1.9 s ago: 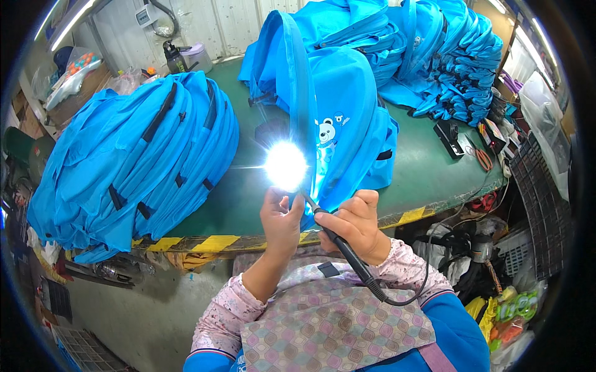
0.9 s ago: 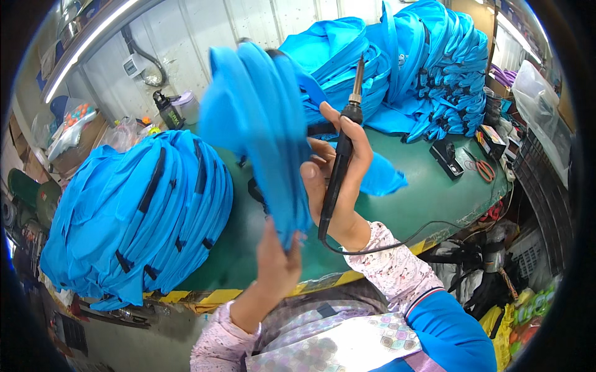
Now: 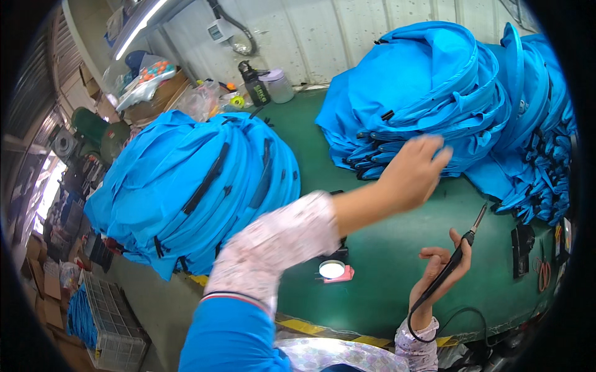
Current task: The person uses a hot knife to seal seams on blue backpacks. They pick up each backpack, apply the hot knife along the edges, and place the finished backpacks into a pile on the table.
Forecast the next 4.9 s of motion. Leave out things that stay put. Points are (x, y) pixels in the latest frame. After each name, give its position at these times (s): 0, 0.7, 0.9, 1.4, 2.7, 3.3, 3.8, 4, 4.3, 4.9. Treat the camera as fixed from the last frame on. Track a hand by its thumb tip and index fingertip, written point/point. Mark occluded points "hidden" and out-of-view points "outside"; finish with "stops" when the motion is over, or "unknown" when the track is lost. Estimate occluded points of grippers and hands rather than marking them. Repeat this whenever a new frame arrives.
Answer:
black corded hot knife: (453, 260) (373, 328) (371, 351) (373, 317) (310, 358) (330, 303) (303, 305) (316, 325) (297, 357) (343, 352)
blue fabric backpack: (158, 177) (193, 166) (197, 156) (292, 232) (327, 203) (333, 211) (326, 219) (333, 210) (334, 210) (329, 219)
left hand: (426, 174)/(440, 151) (85, 167)/(79, 146) (54, 183)/(57, 160) (185, 277)/(161, 251) (306, 304)/(311, 277) (294, 306)/(297, 288) (299, 311)/(303, 299) (299, 308)/(301, 291) (298, 304)/(301, 291) (297, 313)/(301, 299)
right hand: (441, 258)/(465, 239) (353, 315)/(370, 319) (329, 343)/(399, 321) (349, 294)/(402, 298) (308, 344)/(305, 343) (320, 303)/(311, 306) (285, 305)/(280, 309) (303, 322)/(300, 324) (292, 342)/(289, 340) (335, 332)/(336, 337)

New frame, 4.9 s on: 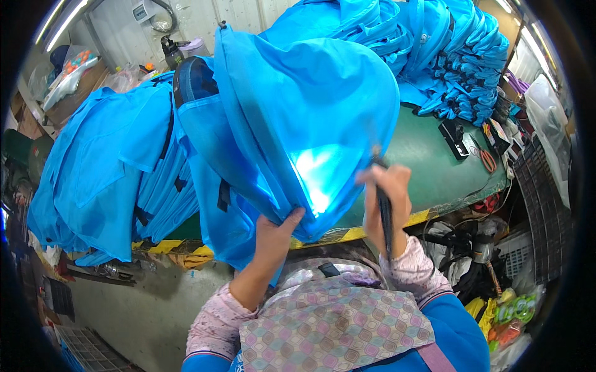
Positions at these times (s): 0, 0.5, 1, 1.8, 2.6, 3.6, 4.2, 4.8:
black corded hot knife: (382, 191) (410, 133) (495, 144) (358, 134) (340, 258) (364, 235) (384, 204) (409, 120)
blue fabric backpack: (284, 135) (294, 136) (293, 133) (291, 128) (308, 123) (328, 119) (332, 116) (324, 95)
left hand: (302, 208)/(295, 199) (218, 53)/(188, 35) unknown
right hand: (360, 181)/(369, 168) (384, 134)/(408, 114) (450, 118)/(507, 119) (324, 134)/(353, 106) (325, 243)/(324, 236) (337, 229)/(344, 213) (361, 207)/(364, 188) (382, 114)/(416, 91)

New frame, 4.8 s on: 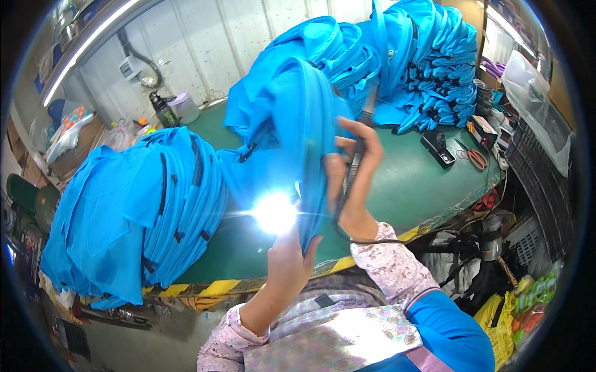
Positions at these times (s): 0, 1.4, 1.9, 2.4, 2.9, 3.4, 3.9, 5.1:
black corded hot knife: (357, 158) (392, 147) (354, 185) (371, 153) (324, 172) (319, 173) (327, 270) (282, 214)
blue fabric backpack: (289, 144) (265, 90) stops
blue fabric backpack: (102, 214) (102, 214) (102, 220) (154, 167) (218, 203) (236, 188) (243, 175) (249, 181)
left hand: (318, 240)/(281, 210) (234, 220)/(242, 202) (150, 179)/(144, 157) (24, 157)/(24, 147) (220, 259)/(196, 250) (278, 237)/(275, 225) (282, 233)/(276, 213) (271, 240)/(264, 225)
right hand: (330, 159)/(360, 129) (381, 143)/(389, 128) (334, 190)/(345, 165) (330, 173)/(381, 108) (296, 164)/(328, 136) (291, 173)/(314, 152) (311, 262)/(307, 254) (273, 229)/(268, 216)

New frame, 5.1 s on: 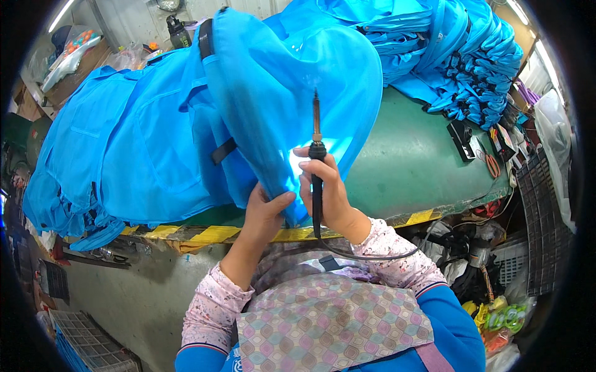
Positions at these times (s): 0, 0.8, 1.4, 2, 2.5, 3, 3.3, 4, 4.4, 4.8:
black corded hot knife: (318, 163) (348, 175) (364, 203) (376, 118) (482, 149) (415, 173) (432, 171) (350, 141) (355, 250) (326, 257)
blue fabric backpack: (279, 116) (271, 111) (279, 106) (283, 109) (185, 118) (210, 145) (211, 136) (296, 147) (294, 124) (296, 124)
left hand: (291, 191)/(283, 172) (292, 186)/(279, 171) (296, 185)/(283, 171) (227, 97)/(203, 71) unknown
right hand: (299, 178)/(304, 160) (333, 176)/(337, 161) (324, 198)/(327, 182) (352, 123)/(376, 99) (434, 115)/(503, 121) (363, 161)/(412, 162) (395, 155)/(446, 146) (324, 138)/(352, 112) (334, 233)/(333, 228) (312, 239)/(309, 235)

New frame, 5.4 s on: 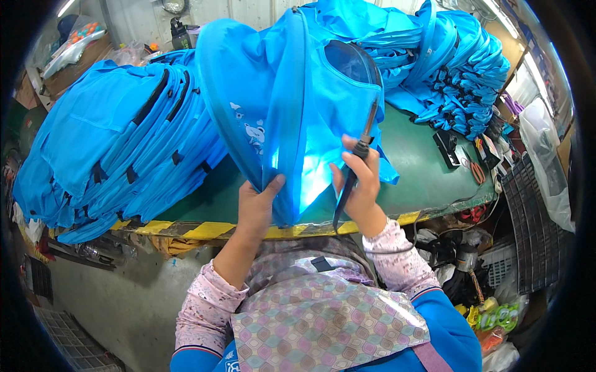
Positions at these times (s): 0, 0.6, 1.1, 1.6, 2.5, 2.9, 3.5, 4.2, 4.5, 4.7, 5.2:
black corded hot knife: (357, 166) (313, 246) (335, 231) (323, 141) (337, 217) (393, 123) (411, 108) (416, 112) (399, 122) (395, 136) (463, 101)
blue fabric backpack: (293, 116) (296, 111) (294, 112) (308, 109) (325, 109) (317, 96) outside (343, 18) stops
blue fabric backpack: (93, 126) (93, 126) (93, 126) (93, 126) (93, 126) (93, 126) (93, 126) (93, 126) (93, 126) (71, 126) (159, 61)
left hand: (281, 176)/(279, 172) (285, 176)/(285, 175) (287, 180)/(285, 173) (281, 192)/(274, 184) (294, 186)/(296, 183) (308, 181)/(279, 157) (334, 5)/outside (306, 83)/(319, 71) (141, 128)/(143, 86) (117, 108)/(130, 72) unknown
right hand: (331, 165)/(344, 153) (301, 226)/(300, 216) (306, 219)/(310, 203) (306, 158)/(305, 135) (310, 206)/(312, 191) (374, 110)/(398, 95) (393, 104)/(413, 94) (404, 107)/(412, 99) (382, 121)/(395, 104) (372, 138)/(390, 115) (451, 96)/(464, 67)

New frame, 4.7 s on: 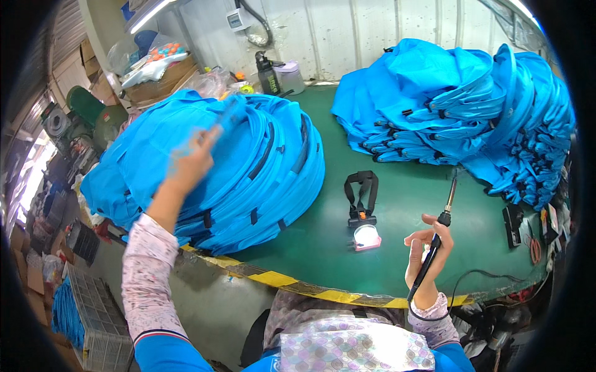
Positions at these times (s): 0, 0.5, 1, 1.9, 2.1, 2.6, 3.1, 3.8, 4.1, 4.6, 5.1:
black corded hot knife: (435, 242) (484, 249) (439, 214) (458, 164) (425, 275) (374, 304) (381, 238) (381, 247) (371, 301) (363, 298) (436, 213)
blue fabric backpack: (158, 153) (244, 120) (334, 201) (330, 181) (328, 174) (331, 176) (337, 177) (348, 183) (349, 183) (353, 180) (351, 194)
left hand: (205, 159)/(216, 130) (100, 63)/(104, 44) (262, 202)/(233, 169) (352, 267)/(346, 238) (354, 255)/(346, 227) (357, 255)/(350, 233) (351, 256)/(344, 237) (347, 255)/(341, 240) (347, 251)/(339, 236) (347, 251)/(339, 236) (321, 302)/(318, 291)
right hand: (416, 239)/(436, 223) (466, 254)/(507, 202) (425, 195)/(457, 180) (441, 139)/(462, 122) (406, 270)/(420, 253) (364, 289)/(368, 284) (366, 252)/(365, 240) (365, 252)/(370, 244) (358, 287)/(361, 281) (348, 281)/(351, 271) (422, 204)/(441, 191)

